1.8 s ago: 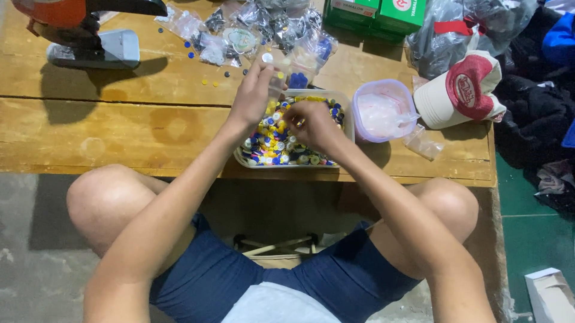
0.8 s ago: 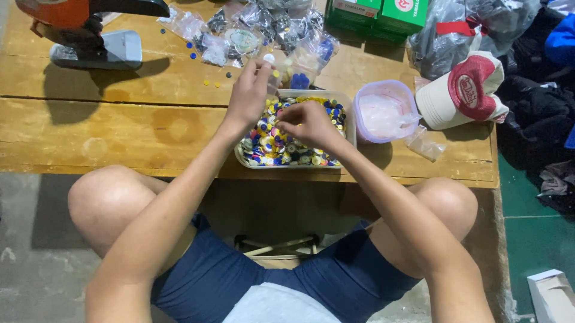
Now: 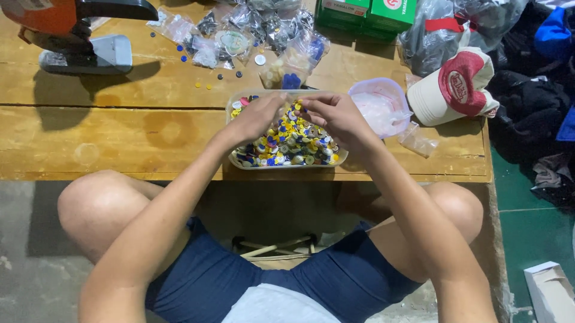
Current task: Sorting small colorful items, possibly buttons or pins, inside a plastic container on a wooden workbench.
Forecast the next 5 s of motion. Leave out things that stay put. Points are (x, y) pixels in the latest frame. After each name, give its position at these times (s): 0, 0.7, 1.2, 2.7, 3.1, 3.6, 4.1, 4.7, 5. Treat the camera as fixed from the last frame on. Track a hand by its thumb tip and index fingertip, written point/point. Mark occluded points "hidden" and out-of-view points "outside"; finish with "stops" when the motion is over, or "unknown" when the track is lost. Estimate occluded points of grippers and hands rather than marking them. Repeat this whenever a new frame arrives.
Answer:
small clear plastic bag with yellow buttons: (279, 109) (282, 107) (282, 107) (263, 83) (262, 86) (264, 86) (274, 102) (273, 101) (271, 94)
left hand: (285, 96)/(293, 97) (296, 120)/(297, 91) (297, 119)/(295, 89) (256, 63)/(268, 65) (250, 62)/(267, 70) (259, 68)/(270, 74) (284, 93)/(281, 92) (284, 103)/(280, 90) (281, 89)/(278, 83)
right hand: (300, 104)/(298, 99) (302, 107)/(295, 92) (306, 107)/(295, 93) (282, 132)/(275, 126) (265, 144)/(262, 138) (284, 118)/(280, 112) (296, 108)/(296, 100) (298, 113)/(296, 105) (293, 113)/(287, 109)

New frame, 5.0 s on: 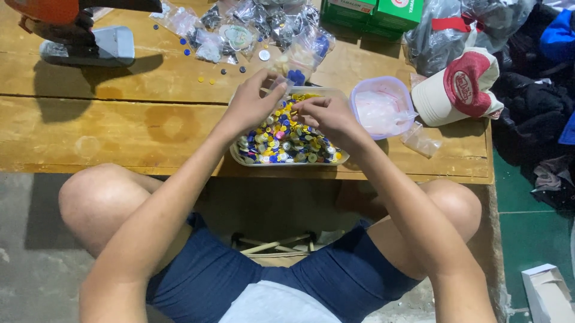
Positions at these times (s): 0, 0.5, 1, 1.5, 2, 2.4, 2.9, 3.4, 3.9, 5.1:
small clear plastic bag with yellow buttons: (276, 91) (267, 79) (268, 79) (272, 87) (280, 94) (283, 93) (277, 100) (278, 100) (288, 108) (274, 112)
left hand: (287, 85)/(283, 79) (279, 73)/(276, 73) (278, 70)/(278, 72) (278, 76)/(279, 81) (293, 103)/(284, 79) (285, 87)/(296, 84) (296, 107)/(292, 100) (293, 100)/(293, 97) (296, 124)/(290, 109) (273, 123)/(271, 118)
right hand: (298, 110)/(291, 106) (279, 127)/(270, 125) (268, 132)/(260, 129) (273, 140)/(265, 138) (306, 93)/(308, 85) (309, 95)/(308, 89) (306, 100)/(299, 91) (300, 95)/(305, 86) (306, 106)/(289, 94) (309, 115)/(309, 102)

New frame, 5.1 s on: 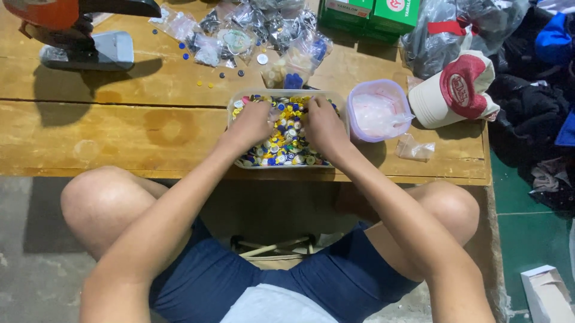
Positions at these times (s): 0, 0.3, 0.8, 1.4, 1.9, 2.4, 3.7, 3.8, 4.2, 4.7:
small clear plastic bag with yellow buttons: (272, 115) (275, 117) (274, 113) (274, 118) (272, 119) (272, 123) (272, 101) stops
left hand: (271, 126)/(269, 121) (283, 128)/(283, 121) (277, 122)/(281, 114) (272, 126)/(277, 113) (269, 132)/(277, 119) (269, 135)/(271, 125) (289, 113)/(286, 114) (290, 112)/(288, 110) (290, 112)/(289, 107) (283, 108)/(284, 105)
right hand: (306, 118)/(307, 105) (296, 123)/(289, 121) (302, 123)/(293, 119) (287, 136)/(282, 132) (289, 138)/(282, 136) (285, 139)/(280, 136) (293, 110)/(283, 105) (294, 109)/(282, 106) (294, 112)/(286, 109) (306, 121)/(291, 105)

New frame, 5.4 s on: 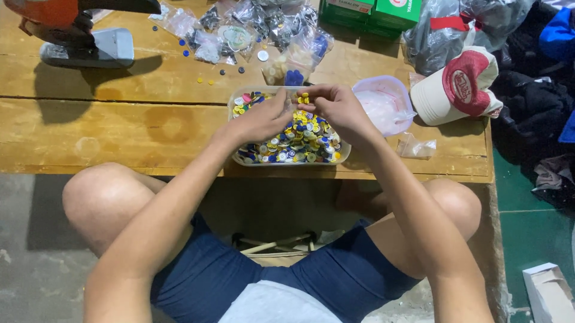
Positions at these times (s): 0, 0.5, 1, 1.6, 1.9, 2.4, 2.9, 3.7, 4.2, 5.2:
small clear plastic bag with yellow buttons: (287, 105) (289, 115) (292, 115) (285, 97) (278, 103) (269, 107) (280, 109) (270, 118) (266, 110) (278, 133)
left hand: (303, 109)/(290, 106) (298, 129)/(291, 111) (300, 130)/(294, 107) (293, 85)/(294, 88) (279, 73)/(294, 88) (272, 76)/(286, 84) (285, 114)/(280, 99) (280, 113)/(275, 101) (269, 105)/(267, 97) (272, 113)/(275, 100)
right hand: (316, 106)/(298, 91) (307, 112)/(293, 99) (304, 113)/(294, 89) (311, 120)/(316, 114) (302, 108)/(295, 105) (308, 105)/(309, 106) (306, 119)/(304, 112) (297, 134)/(293, 129) (291, 125)/(285, 109) (292, 107)/(289, 102)

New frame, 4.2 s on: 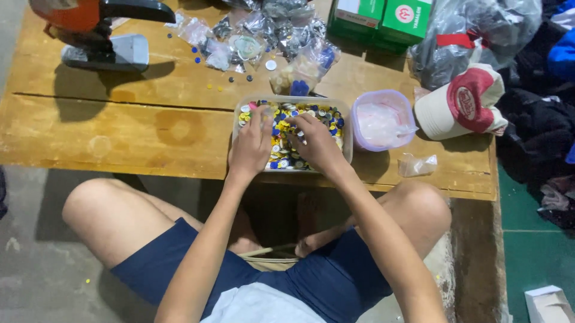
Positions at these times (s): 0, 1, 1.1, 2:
small clear plastic bag with yellow buttons: (267, 121) (278, 144) (276, 150) (276, 127)
left hand: (269, 118)/(269, 109) (272, 124)/(276, 112) (284, 134)/(282, 119) (297, 136)/(279, 117)
right hand: (292, 135)/(286, 120) (293, 119)/(291, 113) (293, 119)/(292, 113) (307, 112)/(304, 109)

